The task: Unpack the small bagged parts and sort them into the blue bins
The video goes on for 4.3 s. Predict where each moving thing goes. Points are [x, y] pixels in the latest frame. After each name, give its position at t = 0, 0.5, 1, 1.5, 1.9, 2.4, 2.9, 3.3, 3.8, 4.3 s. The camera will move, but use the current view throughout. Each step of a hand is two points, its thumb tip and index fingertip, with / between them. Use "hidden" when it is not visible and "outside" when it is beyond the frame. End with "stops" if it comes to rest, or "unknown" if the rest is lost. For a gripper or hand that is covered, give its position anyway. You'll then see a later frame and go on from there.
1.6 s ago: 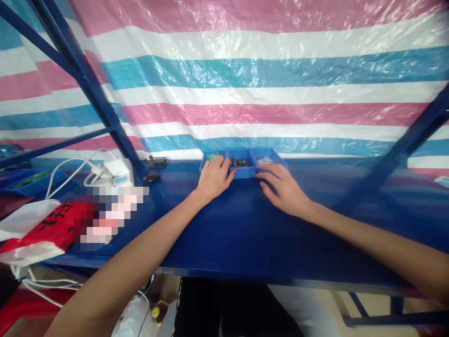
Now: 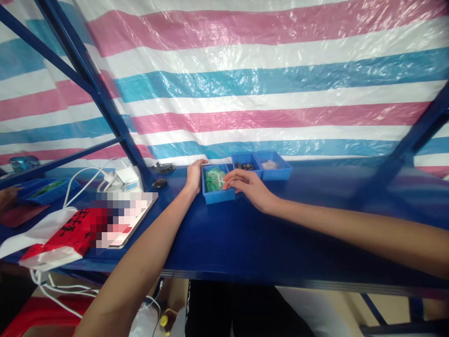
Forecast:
blue plastic bin: [218, 183] [226, 194] [235, 201] [240, 196] [247, 199] [249, 200] [245, 198] [245, 200] [222, 192] [208, 173]
bunch of green parts bags: [215, 180] [230, 186] [244, 195] [259, 203] [267, 207] [270, 207] [267, 207] [267, 208] [266, 206] [264, 206]
left hand: [205, 160]/[207, 162] [214, 157]/[217, 162] [239, 165]/[242, 170] [243, 164]/[242, 170] [249, 167]/[254, 173] [260, 171]/[262, 173] [257, 172]/[255, 172] [263, 178]/[254, 172] [230, 176]/[225, 169] [202, 164]/[202, 163]
right hand: [229, 184]/[225, 184] [247, 188]/[248, 191] [250, 221]/[251, 220] [249, 221]/[252, 190] [256, 212]/[245, 186] [258, 215]/[244, 191] [263, 215]/[249, 197] [263, 219]/[249, 207] [263, 222]/[247, 211] [260, 225]/[245, 201]

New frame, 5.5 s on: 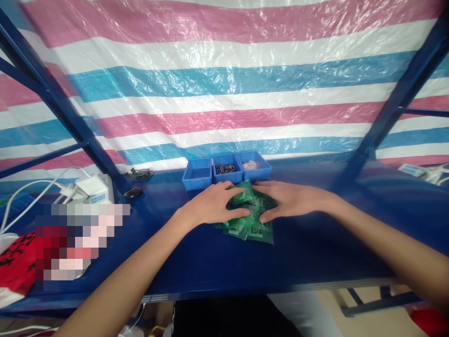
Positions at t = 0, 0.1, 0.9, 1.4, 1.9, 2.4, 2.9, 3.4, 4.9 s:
left hand: [251, 214]/[247, 191] [249, 212]/[244, 191] [250, 232]/[244, 201] [266, 236]/[250, 215] [249, 245]/[238, 214] [247, 244]/[239, 213] [243, 229]/[235, 199] [211, 176]/[212, 164] [220, 177]/[220, 176]
right hand: [262, 222]/[244, 188] [262, 221]/[244, 188] [270, 216]/[255, 188] [262, 213]/[251, 199] [258, 210]/[261, 217] unknown

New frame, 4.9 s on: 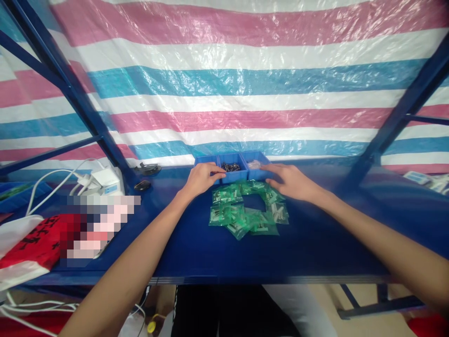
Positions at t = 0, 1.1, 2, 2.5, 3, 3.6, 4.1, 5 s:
blue plastic bin: [233, 168] [234, 167] [264, 169] [263, 169] [258, 172] [253, 174] [249, 174] [261, 157]
heap of small dark metal parts: [232, 168] [233, 168] [263, 172] [264, 179] [261, 181] [251, 193] [248, 198] [251, 202]
left hand: [225, 174]/[226, 174] [228, 179]/[227, 173] [257, 185]/[254, 182] [247, 195]/[242, 183] unknown
right hand: [268, 179]/[259, 167] [266, 177]/[258, 168] [272, 157]/[264, 160] [270, 165]/[273, 151] [265, 174]/[271, 149] [261, 181]/[266, 153] [261, 188]/[259, 160] [274, 165]/[283, 146]

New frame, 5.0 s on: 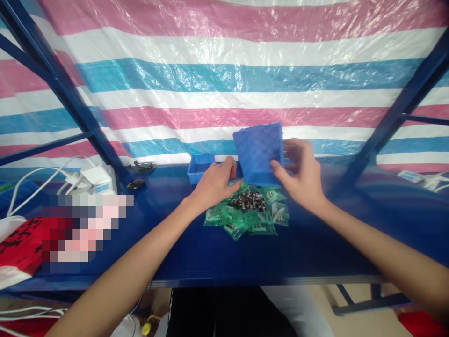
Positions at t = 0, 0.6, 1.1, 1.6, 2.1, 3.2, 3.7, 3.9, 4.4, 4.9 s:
blue plastic bin: [259, 154] [237, 146] [231, 164] stops
blue plastic bin: [257, 164] [257, 164] [257, 164] [257, 164] [257, 164] [256, 162] [242, 155] [243, 155] [248, 157] [253, 158]
bunch of clear parts bags: [252, 163] [252, 163] [252, 163] [252, 163] [252, 163] [254, 161] [240, 160] [246, 161] [249, 165] [251, 166]
left hand: [244, 183]/[240, 172] [230, 168]/[227, 166] [224, 172]/[223, 170] [218, 171]/[222, 170] [217, 171]/[222, 169] [222, 174]/[222, 168] [241, 165]/[237, 148] [242, 170]/[239, 153] [248, 177]/[242, 159] [240, 167]/[238, 167]
right hand: [272, 164]/[281, 143] [272, 164]/[266, 162] [270, 171]/[268, 170] [272, 177]/[266, 169] [267, 176]/[265, 168] [273, 167]/[268, 164] [268, 169]/[257, 169] [265, 170]/[261, 148] [263, 167]/[257, 154] [264, 163]/[262, 154]

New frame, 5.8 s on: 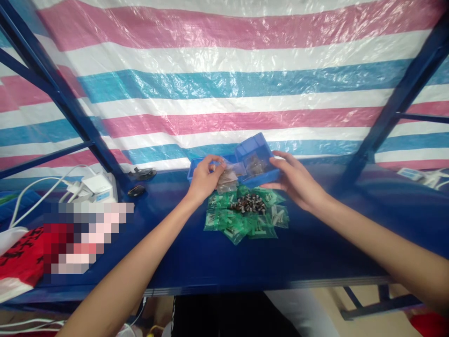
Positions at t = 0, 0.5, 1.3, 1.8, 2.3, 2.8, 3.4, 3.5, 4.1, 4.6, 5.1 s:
blue plastic bin: [257, 160] [259, 151] [250, 153] [273, 156] [263, 167] [254, 167] [247, 167] stops
bunch of clear parts bags: [227, 179] [243, 200] stops
left hand: [226, 164]/[224, 164] [239, 179]/[234, 174] [257, 205]/[255, 189] [246, 187]/[240, 189] [218, 172]/[219, 169] [219, 175]/[222, 174] [222, 175]/[224, 169] [233, 183]/[234, 177] [235, 182]/[235, 175] [205, 218]/[205, 194] [221, 226]/[218, 204]
right hand: [269, 159]/[270, 152] [266, 164]/[276, 141] [266, 174]/[268, 140] [285, 148]/[277, 151] [277, 161]/[273, 163] [269, 171]/[262, 170] [271, 168]/[263, 161] [264, 176]/[257, 171] [262, 192]/[254, 183] [293, 217]/[288, 203] [293, 220]/[287, 205]

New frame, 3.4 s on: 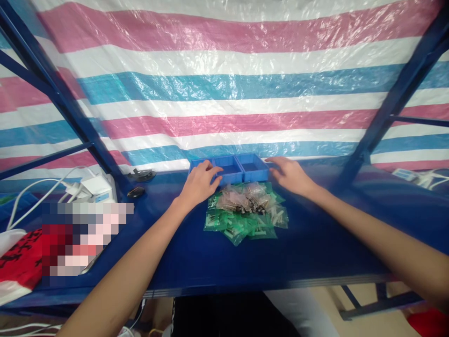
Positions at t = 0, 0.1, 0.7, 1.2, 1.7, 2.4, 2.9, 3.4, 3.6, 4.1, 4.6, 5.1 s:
small green parts bag: hidden hidden hidden hidden hidden [217, 222] [224, 196] [245, 183] [243, 182] [241, 178] [242, 183] [241, 177]
left hand: [222, 176]/[224, 170] [232, 183]/[233, 178] [235, 183]/[235, 176] [205, 219]/[205, 195] [222, 226]/[218, 205] [215, 231]/[223, 215] [214, 188]/[217, 188] [234, 185]/[248, 176] [235, 187]/[243, 180] [235, 183]/[239, 170] [235, 188]/[244, 177] [239, 184]/[239, 165]
right hand: [270, 169]/[262, 162] [264, 177]/[256, 172] [261, 193]/[253, 184] [292, 217]/[287, 203] [292, 220]/[287, 206] [270, 220]/[261, 211] [234, 189]/[227, 181] [246, 174]/[251, 164] [245, 178]/[247, 170] [249, 177]/[245, 179] [246, 178]/[245, 171] [244, 183]/[248, 192]

